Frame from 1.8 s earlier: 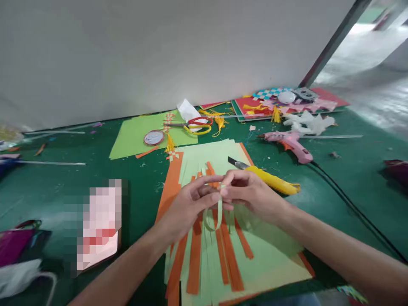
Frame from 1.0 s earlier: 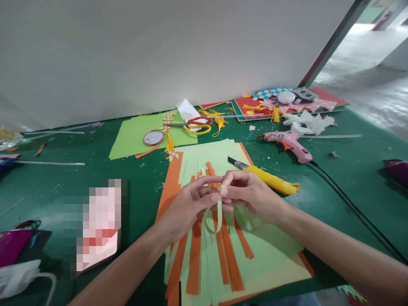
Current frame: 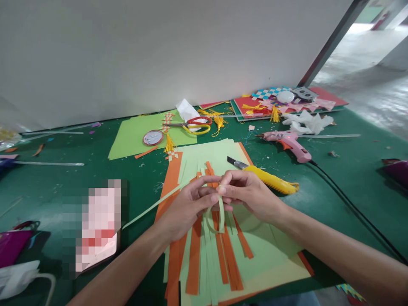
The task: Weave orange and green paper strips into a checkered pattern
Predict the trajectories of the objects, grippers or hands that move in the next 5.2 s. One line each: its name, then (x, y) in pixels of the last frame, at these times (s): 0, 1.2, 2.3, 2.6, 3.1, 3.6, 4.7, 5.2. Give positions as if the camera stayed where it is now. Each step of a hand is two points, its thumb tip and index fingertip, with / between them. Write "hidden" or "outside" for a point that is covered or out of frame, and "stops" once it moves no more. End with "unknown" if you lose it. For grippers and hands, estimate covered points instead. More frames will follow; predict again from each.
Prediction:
light green paper strip: (221, 214) (220, 213) (218, 199) (219, 194) (225, 188) (224, 185) (229, 186) (231, 186)
left hand: (222, 195)/(224, 179) (223, 195)/(224, 181) (222, 191)/(227, 209) (224, 194)/(228, 212) (225, 197)/(230, 215) (220, 189)/(227, 216) (227, 200)/(231, 221) (228, 202)/(230, 231)
right hand: (218, 190)/(225, 196) (218, 188)/(224, 195) (221, 178)/(228, 187) (222, 176)/(229, 183) (234, 162)/(243, 173) (238, 161)/(246, 171) (239, 157)/(247, 169) (240, 155)/(247, 168)

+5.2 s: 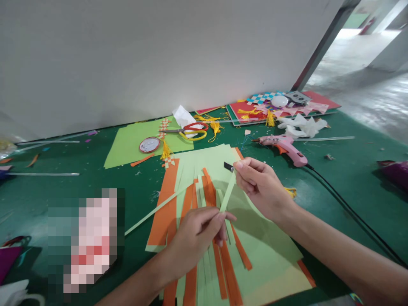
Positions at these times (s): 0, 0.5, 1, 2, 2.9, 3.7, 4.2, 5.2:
light green paper strip: (227, 195) (227, 193) (226, 195) (219, 222) (222, 201) (223, 189) (226, 188) (226, 183)
left hand: (225, 212)/(227, 243) (223, 211)/(222, 243) (219, 210)/(229, 236) (219, 203)/(225, 221) (224, 212)/(231, 230) (216, 202)/(222, 217) (218, 205)/(224, 220) (212, 210)/(214, 228)
right hand: (236, 163)/(243, 176) (236, 162)/(244, 174) (236, 162)/(245, 174) (215, 200)/(222, 203) (224, 182)/(232, 190) (236, 166)/(246, 179) (239, 165)/(249, 178) (241, 163)/(254, 177)

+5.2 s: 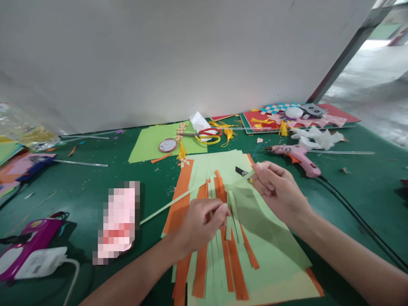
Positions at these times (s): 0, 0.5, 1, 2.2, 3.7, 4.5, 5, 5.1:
light green paper strip: (238, 183) (236, 188) (236, 188) (225, 207) (238, 225) stops
left hand: (224, 206)/(225, 223) (225, 202)/(219, 213) (222, 200)/(221, 216) (213, 198)/(221, 194) (214, 195)/(219, 193) (215, 199)/(224, 197) (214, 197)/(223, 192) (214, 196)/(221, 193)
right hand: (253, 165)/(265, 179) (250, 169)/(260, 183) (251, 167)/(258, 179) (229, 204)/(228, 206) (233, 195)/(228, 193) (237, 201)/(230, 207) (233, 200)/(226, 203) (231, 203)/(222, 204)

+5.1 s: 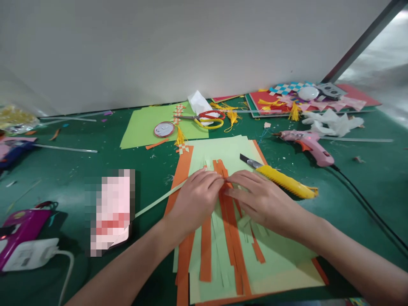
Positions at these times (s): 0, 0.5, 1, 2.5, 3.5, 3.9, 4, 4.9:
orange paper strip: (226, 225) (223, 212) (219, 218) (238, 174) (230, 174) (225, 174) (225, 176) (226, 180)
left hand: (216, 186)/(224, 182) (213, 184)/(222, 179) (210, 185)/(221, 178) (229, 189)/(233, 186) (232, 196)/(246, 194) (233, 190)/(238, 201) (232, 190)/(236, 205) (231, 189)/(230, 205)
right hand: (236, 194)/(225, 194) (225, 205)/(220, 188) (233, 191)/(223, 184) (269, 149)/(275, 130) (257, 163)/(254, 160) (245, 179)/(241, 184) (245, 180)/(239, 186) (239, 189)/(227, 183)

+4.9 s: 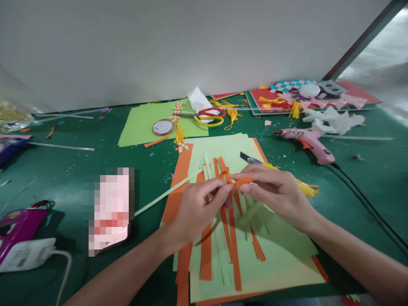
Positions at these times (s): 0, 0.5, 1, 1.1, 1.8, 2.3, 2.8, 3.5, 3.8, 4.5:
orange paper strip: (228, 178) (230, 184) (234, 183) (234, 182) (235, 208) (236, 220) (235, 222) (233, 221) (233, 221) (226, 217)
left hand: (232, 187)/(231, 203) (234, 191)/(230, 195) (235, 192)/(235, 195) (235, 191)/(233, 196) (234, 185)/(220, 193) (243, 201)/(227, 200) (243, 200)/(228, 198) (244, 202)/(228, 200) (244, 202)/(228, 199) (245, 197)/(252, 208)
right hand: (240, 187)/(228, 181) (241, 184)/(227, 181) (239, 188)/(225, 180) (238, 187)/(227, 182) (238, 187)/(240, 199) (239, 197)/(243, 207) (239, 197)/(239, 201) (240, 198)/(240, 204) (240, 199)/(238, 205) (237, 187)/(242, 197)

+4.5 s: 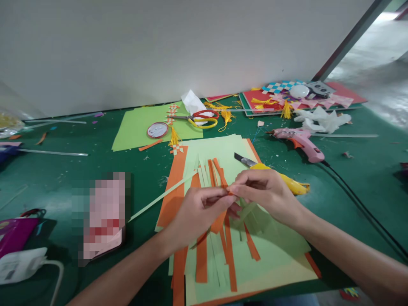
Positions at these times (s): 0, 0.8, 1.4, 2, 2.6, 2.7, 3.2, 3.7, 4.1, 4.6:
orange paper strip: (219, 219) (229, 190) (228, 192) (227, 197) (228, 194) (229, 194) (232, 189) (235, 188) (237, 186) (239, 185)
left hand: (238, 198)/(244, 209) (201, 174)/(195, 159) (172, 167)/(160, 151) (234, 196)/(230, 210) (234, 197)/(228, 216) (234, 198)/(228, 217) (231, 198)/(234, 218) (233, 200)/(229, 224) (235, 202)/(234, 228) (234, 204)/(236, 230)
right hand: (229, 188)/(235, 199) (243, 169)/(247, 179) (243, 171)/(249, 182) (230, 183)/(235, 197) (233, 183)/(234, 192) (234, 182)/(236, 192) (242, 170)/(246, 181) (245, 166)/(249, 175) (247, 162)/(252, 173) (250, 159)/(258, 171)

